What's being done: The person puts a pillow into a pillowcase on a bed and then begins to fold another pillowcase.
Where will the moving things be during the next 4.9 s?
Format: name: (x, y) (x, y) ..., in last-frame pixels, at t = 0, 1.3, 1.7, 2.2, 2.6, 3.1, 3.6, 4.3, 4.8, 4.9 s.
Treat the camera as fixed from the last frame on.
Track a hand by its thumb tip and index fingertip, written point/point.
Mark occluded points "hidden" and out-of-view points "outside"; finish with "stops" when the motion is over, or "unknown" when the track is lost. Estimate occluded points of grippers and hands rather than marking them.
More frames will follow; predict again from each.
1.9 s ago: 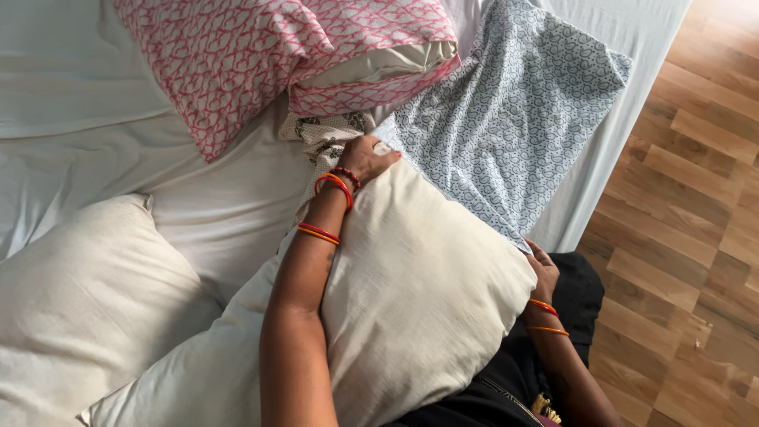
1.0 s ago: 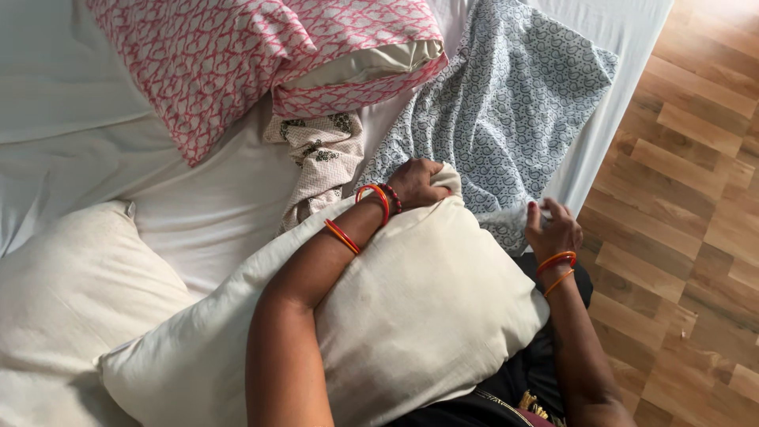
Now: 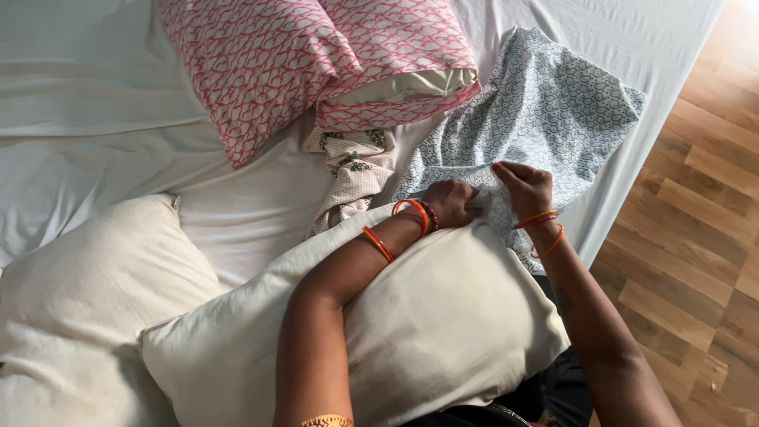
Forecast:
cream pillow: (382, 323) (378, 298) (378, 296) (377, 294) (370, 304) (374, 299) (351, 294) (358, 297) (383, 305) (384, 307)
left hand: (479, 214)/(469, 203) (402, 144)/(405, 132) (414, 148)/(400, 111) (389, 143)/(393, 146) (363, 174)/(364, 178) (441, 206)/(432, 183) (471, 287)/(478, 261) (362, 148)/(340, 148) (446, 208)/(417, 168) (450, 214)/(423, 171)
right hand: (498, 169)/(499, 164) (541, 247)/(546, 237) (539, 249)/(543, 236) (536, 244)/(537, 237) (543, 258)/(554, 251) (543, 258)/(548, 251) (493, 252)/(495, 244) (502, 250)/(508, 239) (490, 189)/(508, 157) (479, 173)/(490, 141)

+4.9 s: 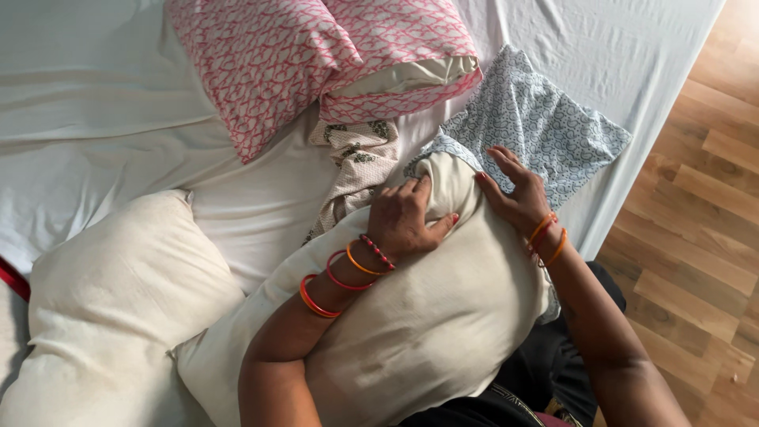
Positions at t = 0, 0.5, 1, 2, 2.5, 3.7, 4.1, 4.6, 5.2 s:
cream pillow: (389, 311) (390, 318) (387, 313) (389, 309) (385, 318) (366, 272) (357, 276) (371, 292) (374, 297)
blue-and-white patterned pillowcase: (531, 142) (525, 141) (524, 142) (526, 144) (524, 145) (515, 138) stops
left hand: (452, 218)/(426, 177) (479, 261)/(455, 205) (473, 225)/(450, 187) (479, 236)/(471, 183) (455, 209)/(445, 201) (495, 321)/(517, 249) (467, 272)/(492, 223) (458, 218)/(447, 169) (374, 168)/(346, 144)
right hand: (480, 178)/(489, 147) (446, 159)/(439, 157) (475, 174)/(452, 162) (462, 162)/(456, 154) (433, 188)/(421, 179) (523, 246)/(518, 221) (505, 252)/(495, 252) (506, 235)/(523, 205) (490, 212)/(487, 198)

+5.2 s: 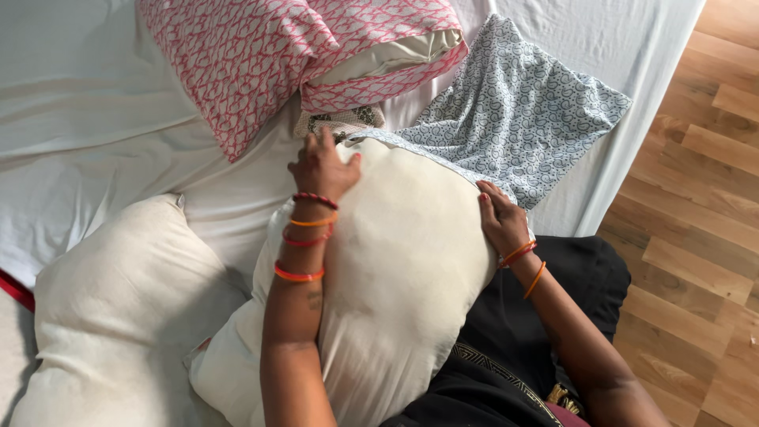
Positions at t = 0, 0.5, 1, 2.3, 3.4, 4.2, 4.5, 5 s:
cream pillow: (368, 291) (369, 288) (364, 292) (351, 294) (337, 303) (349, 297) (370, 307) (366, 301)
blue-and-white patterned pillowcase: (510, 119) (514, 119) (505, 122) (487, 127) (492, 136) (494, 139) (499, 135) (487, 142)
left hand: (360, 159)/(329, 136) (410, 176)/(381, 143) (421, 193)/(401, 154) (363, 174)/(361, 175) (453, 259)/(464, 222) (392, 177)/(354, 169) (459, 279)/(427, 196) (424, 223)/(412, 203)
right hand: (482, 197)/(479, 182) (475, 185)/(476, 165) (421, 147)/(414, 130) (455, 202)/(458, 186) (486, 242)/(488, 213) (493, 268)/(488, 263) (449, 207)/(451, 145) (426, 202)/(417, 174)

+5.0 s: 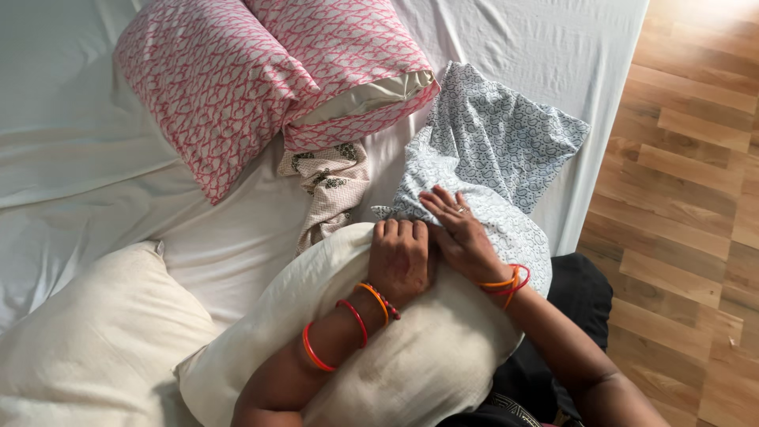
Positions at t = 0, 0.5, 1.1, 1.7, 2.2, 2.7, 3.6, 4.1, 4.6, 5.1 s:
cream pillow: (379, 332) (383, 334) (379, 333) (362, 326) (349, 324) (361, 319) (366, 323) (368, 312) (383, 336) (365, 297)
blue-and-white patterned pillowcase: (489, 166) (493, 169) (493, 164) (489, 173) (491, 160) (492, 159) (493, 162) (482, 168) (498, 166) (475, 144)
left hand: (431, 248)/(418, 229) (402, 230)/(403, 227) (399, 220)/(395, 218) (464, 361)/(470, 319) (435, 258)/(439, 252) (437, 256)/(444, 247) (390, 210)/(373, 192) (380, 230)/(340, 202) (433, 263)/(415, 216) (346, 181)/(341, 174)
right hand: (432, 227)/(421, 200) (445, 240)/(441, 215) (514, 269)/(510, 235) (483, 264)/(475, 229) (497, 249)/(512, 224) (511, 264)/(513, 260) (461, 236)/(459, 213) (462, 255)/(460, 227) (435, 196)/(414, 166) (449, 208)/(439, 179)

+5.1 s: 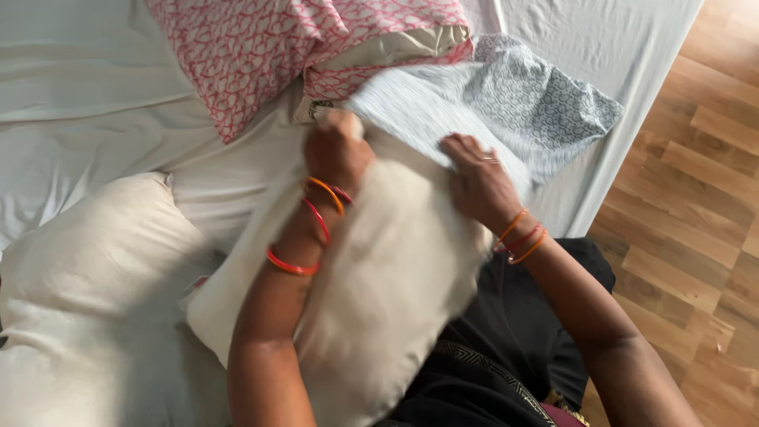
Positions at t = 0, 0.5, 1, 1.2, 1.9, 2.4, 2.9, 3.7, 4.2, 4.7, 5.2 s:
cream pillow: (362, 255) (335, 248) (337, 246) (335, 250) (334, 256) (357, 262) (408, 257) (374, 246) (361, 228) (359, 235) (362, 239)
blue-and-white patterned pillowcase: (492, 113) (450, 97) (455, 92) (453, 93) (444, 112) (469, 105) (552, 116) (486, 110) (483, 108) (484, 119) (490, 122)
left hand: (356, 137)/(352, 128) (297, 114)/(279, 116) (441, 236)/(455, 172) (426, 233)/(440, 177) (306, 133)/(266, 121) (416, 207)/(399, 166) (513, 289)/(530, 247) (345, 127)/(339, 124) (488, 260)/(486, 197) (445, 224)/(452, 201) (463, 218)/(460, 219)
right hand: (457, 176)/(450, 146) (458, 198)/(461, 183) (455, 190)/(454, 199) (456, 206)/(464, 222) (442, 206)/(448, 206) (500, 186)/(504, 157) (525, 169)/(552, 173) (464, 188)/(493, 155) (496, 203)/(506, 191) (478, 215)/(482, 211) (503, 207)/(496, 201)

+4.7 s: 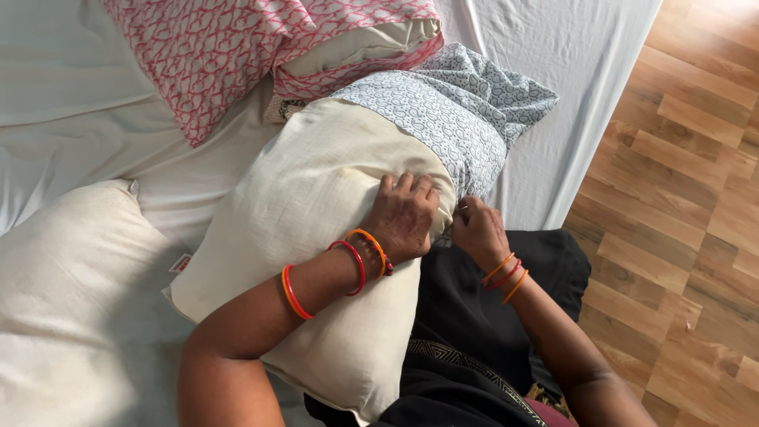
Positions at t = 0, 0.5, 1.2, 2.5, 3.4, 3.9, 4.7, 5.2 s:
cream pillow: (332, 237) (335, 242) (377, 213) (412, 218) (423, 228) (413, 221) stops
blue-and-white patterned pillowcase: (457, 113) (460, 116) (481, 108) (495, 90) (524, 104) (489, 108) (486, 101) (489, 118)
left hand: (419, 222)/(425, 199) (437, 215)/(434, 217) (498, 225)/(497, 220) (432, 162)/(420, 123) (486, 202)/(481, 160) (390, 131)/(372, 130) (412, 110)/(412, 98) (378, 112)/(382, 104)
right hand: (455, 210)/(459, 206) (477, 202)/(470, 197) (499, 199)/(501, 195) (466, 131)/(482, 86) (450, 160)/(442, 155) (446, 158)/(473, 120) (510, 154)/(511, 153) (459, 194)/(479, 208)

